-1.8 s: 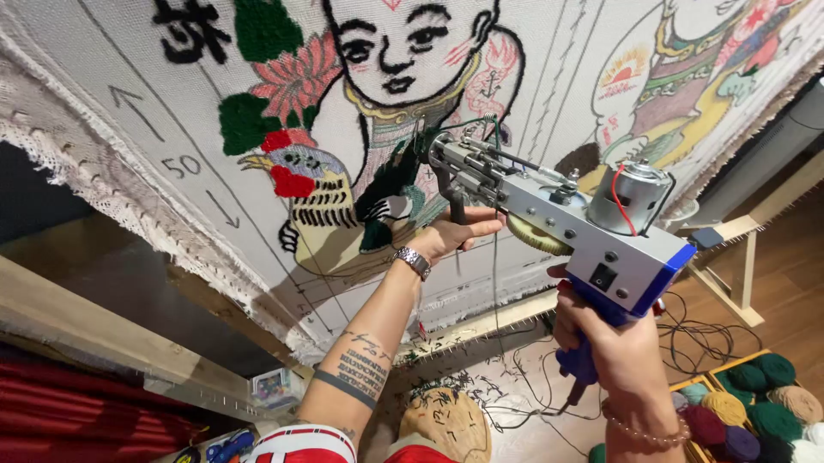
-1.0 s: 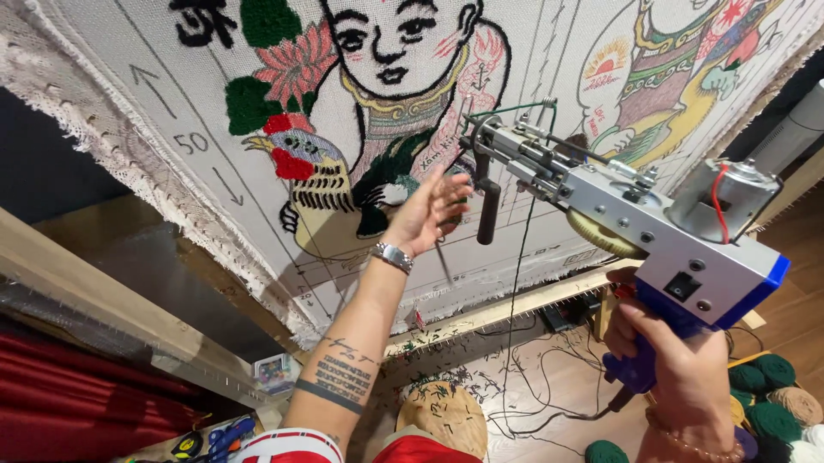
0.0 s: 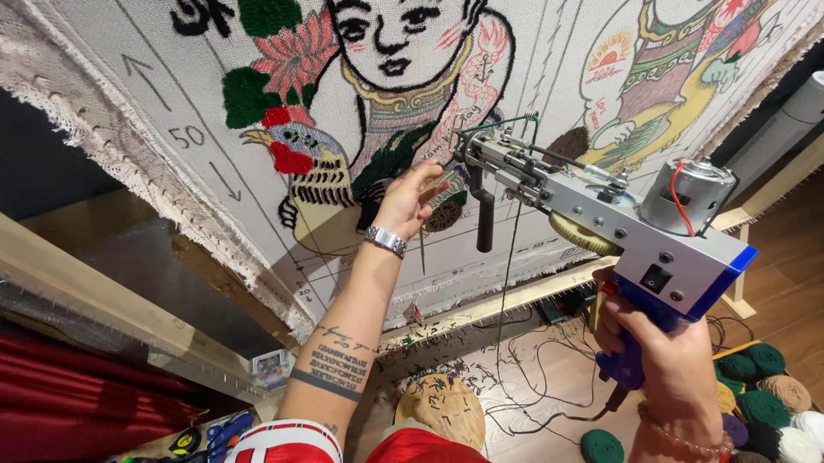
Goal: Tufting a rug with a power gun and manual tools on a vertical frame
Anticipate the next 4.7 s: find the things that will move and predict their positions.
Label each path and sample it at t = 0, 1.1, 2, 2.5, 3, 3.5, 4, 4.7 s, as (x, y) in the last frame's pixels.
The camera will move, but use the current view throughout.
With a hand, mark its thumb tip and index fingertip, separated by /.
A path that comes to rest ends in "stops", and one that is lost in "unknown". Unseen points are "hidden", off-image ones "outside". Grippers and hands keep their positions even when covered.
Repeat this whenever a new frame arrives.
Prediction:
silver and blue tufting gun: (627, 238) (552, 219) (497, 204) (506, 199) (573, 227) (612, 238) (565, 219) (528, 202)
thin pointed metal tool: (422, 244) hidden hidden (425, 229) (447, 252) (461, 256) (449, 252) (445, 236)
left hand: (441, 170)/(439, 165) (491, 202)/(484, 194) (448, 183)/(434, 186) (462, 178)/(456, 174) (499, 212)/(491, 199) (514, 220)/(523, 213) (495, 209)/(495, 199) (483, 191)/(477, 185)
right hand: (611, 304)/(608, 281) (536, 273)/(535, 267) (485, 259)/(495, 233) (490, 248)/(498, 228) (562, 283)/(555, 269) (597, 304)/(590, 279) (553, 278)/(550, 269) (527, 265)/(521, 249)

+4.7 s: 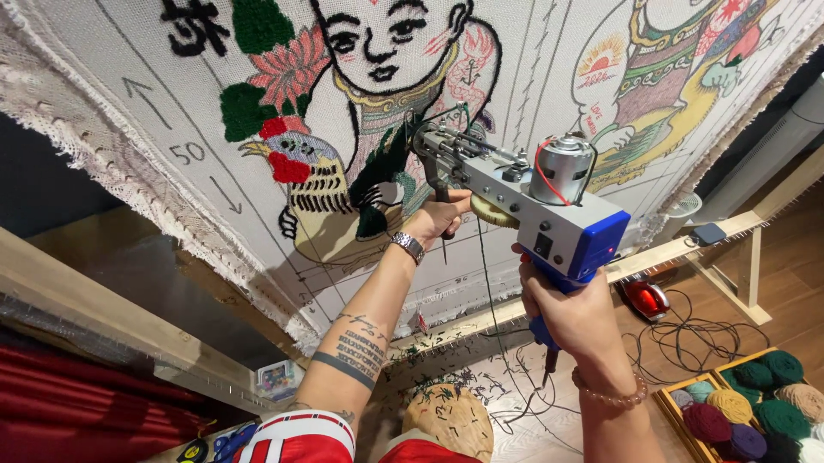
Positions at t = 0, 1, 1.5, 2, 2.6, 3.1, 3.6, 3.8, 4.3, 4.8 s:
silver and blue tufting gun: (525, 212) (507, 199) (564, 214) (601, 239) (576, 224) (660, 246) (654, 251) (653, 250) (651, 254) (641, 256)
thin pointed metal tool: (444, 247) (432, 234) (448, 258) (460, 275) (447, 264) (439, 230) (438, 237) (421, 250) (428, 248) (435, 240)
left hand: (482, 202)/(476, 195) (461, 183)/(454, 183) (496, 211)/(497, 211) (514, 233)/(517, 228) (491, 217)/(495, 208) (413, 137)/(420, 141) (428, 148)/(426, 154) (435, 161)/(434, 159) (432, 159)/(435, 165) (419, 142)/(423, 149)
right hand: (522, 277)/(515, 262) (494, 248)/(487, 236) (555, 281)/(555, 268) (593, 308)/(583, 284) (566, 289)/(559, 275) (636, 313)/(633, 293) (635, 319)/(627, 294) (635, 316)/(623, 301) (632, 324)/(627, 301) (623, 326)/(626, 306)

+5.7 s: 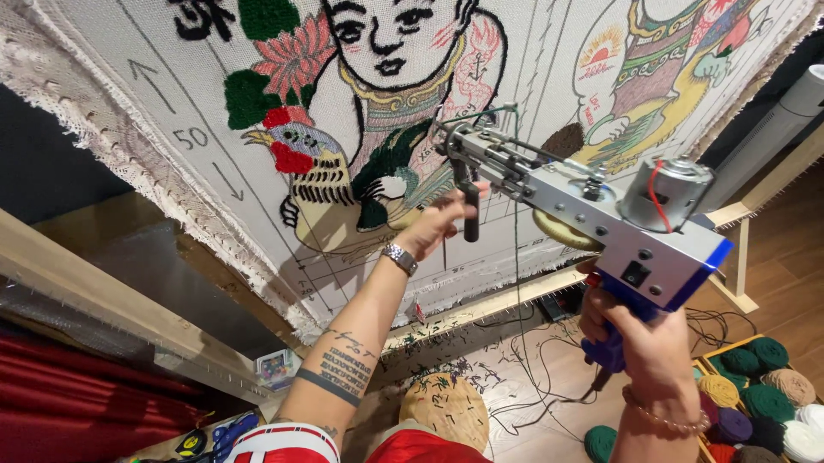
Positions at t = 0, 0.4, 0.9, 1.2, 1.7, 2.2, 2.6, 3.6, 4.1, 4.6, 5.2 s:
silver and blue tufting gun: (610, 237) (569, 228) (559, 222) (556, 218) (611, 226) (556, 219) (537, 210) (512, 203) (502, 200) (494, 186) (545, 196)
thin pointed metal tool: (445, 250) hidden hidden hidden (395, 222) (386, 207) (384, 206) (385, 213) hidden hidden (433, 235)
left hand: (474, 213)/(480, 196) (491, 222)/(489, 213) (487, 220)/(484, 206) (489, 214)/(485, 206) (421, 164)/(421, 117) (412, 145)/(409, 92) (411, 145)/(410, 89) (412, 147)/(401, 95) (442, 189)/(432, 206) (423, 176)/(412, 190) (481, 185)/(474, 191)
right hand: (596, 297)/(592, 274) (565, 284)/(561, 263) (556, 280)/(551, 262) (556, 273)/(555, 247) (594, 284)/(594, 270) (546, 272)/(541, 255) (533, 265)/(530, 242) (510, 261)/(512, 239) (493, 250)/(491, 230) (484, 236)/(500, 212) (524, 244)/(523, 231)

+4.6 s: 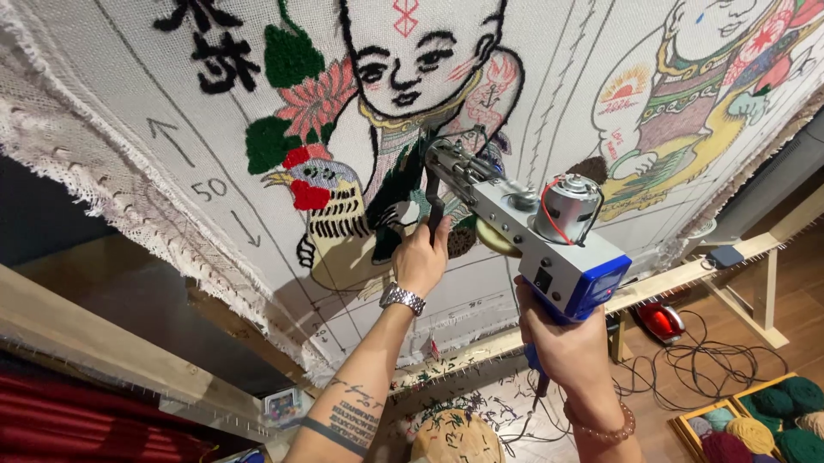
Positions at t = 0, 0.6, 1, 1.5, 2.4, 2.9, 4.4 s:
silver and blue tufting gun: (528, 242) (589, 261) (643, 293) (725, 326) (596, 281) (586, 284) (544, 247)
thin pointed metal tool: hidden (459, 291) (482, 309) (463, 322) (416, 260) (413, 264) hidden
left hand: (448, 226)/(435, 237) (513, 240)/(503, 243) (550, 261)/(531, 278) (520, 279)/(492, 214) (449, 201)/(448, 140) (441, 205)/(445, 143) (452, 233)/(447, 241)
right hand: (522, 304)/(538, 276) (573, 323)/(569, 305) (648, 372)/(632, 341) (707, 400)/(694, 364) (595, 345)/(588, 315) (585, 348)/(585, 335) (539, 306)/(544, 285)

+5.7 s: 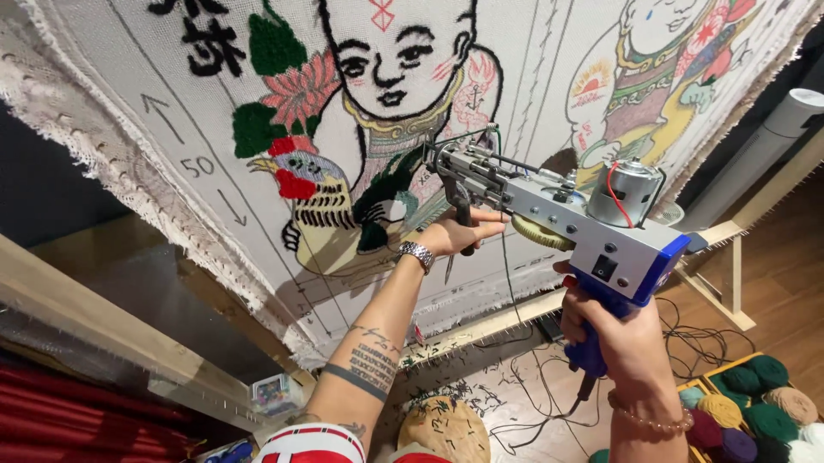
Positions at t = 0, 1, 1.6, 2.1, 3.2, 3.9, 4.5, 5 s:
silver and blue tufting gun: (577, 234) (627, 259) (642, 264) (649, 265) (648, 269) stops
thin pointed metal tool: (449, 268) (426, 245) (438, 244) (435, 248) (436, 251) (441, 262) (444, 245) (416, 239)
left hand: (503, 227)/(508, 222) (420, 160)/(425, 161) (427, 155)/(424, 163) (426, 163)/(425, 162) (422, 158)/(420, 162) (437, 177)/(432, 181) (427, 153)/(427, 158) (446, 173)/(437, 148)
right hand: (568, 292)/(560, 274) (616, 315)/(612, 297) (630, 324)/(617, 295) (636, 328)/(622, 297) (639, 332)/(621, 306) (639, 335)/(629, 310) (638, 339)/(624, 315) (644, 341)/(628, 314)

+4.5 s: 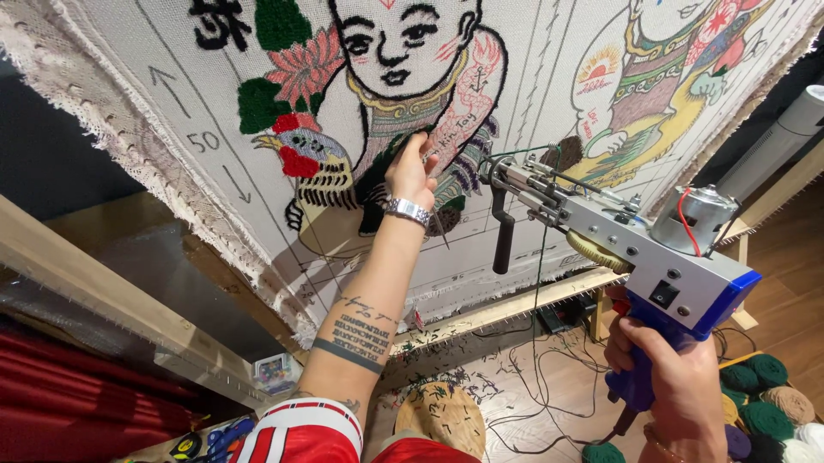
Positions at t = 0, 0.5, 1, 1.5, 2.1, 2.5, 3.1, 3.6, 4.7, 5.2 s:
silver and blue tufting gun: (637, 257) (642, 257) (587, 247) (554, 219) (604, 240) (631, 281) (657, 312) (675, 331) (676, 342) (661, 327)
thin pointed metal tool: (440, 228) (414, 221) (395, 204) (392, 211) (425, 253) (450, 283) (465, 330) hidden hidden hidden
left hand: (426, 136)/(426, 140) (445, 156)/(436, 130) (417, 143)/(422, 98) (431, 167)/(418, 96) (470, 215)/(469, 188) (497, 266)/(502, 253) (517, 319)/(509, 322) (470, 282)/(465, 276) (468, 274)/(471, 272) (422, 254)/(421, 246)
right hand: (623, 320)/(611, 298) (629, 323)/(616, 297) (572, 302)/(567, 280) (549, 270)/(548, 254) (589, 298)/(584, 283) (632, 335)/(607, 313) (666, 368)/(633, 341) (685, 386)/(648, 363) (681, 399)/(643, 368) (661, 381)/(627, 354)

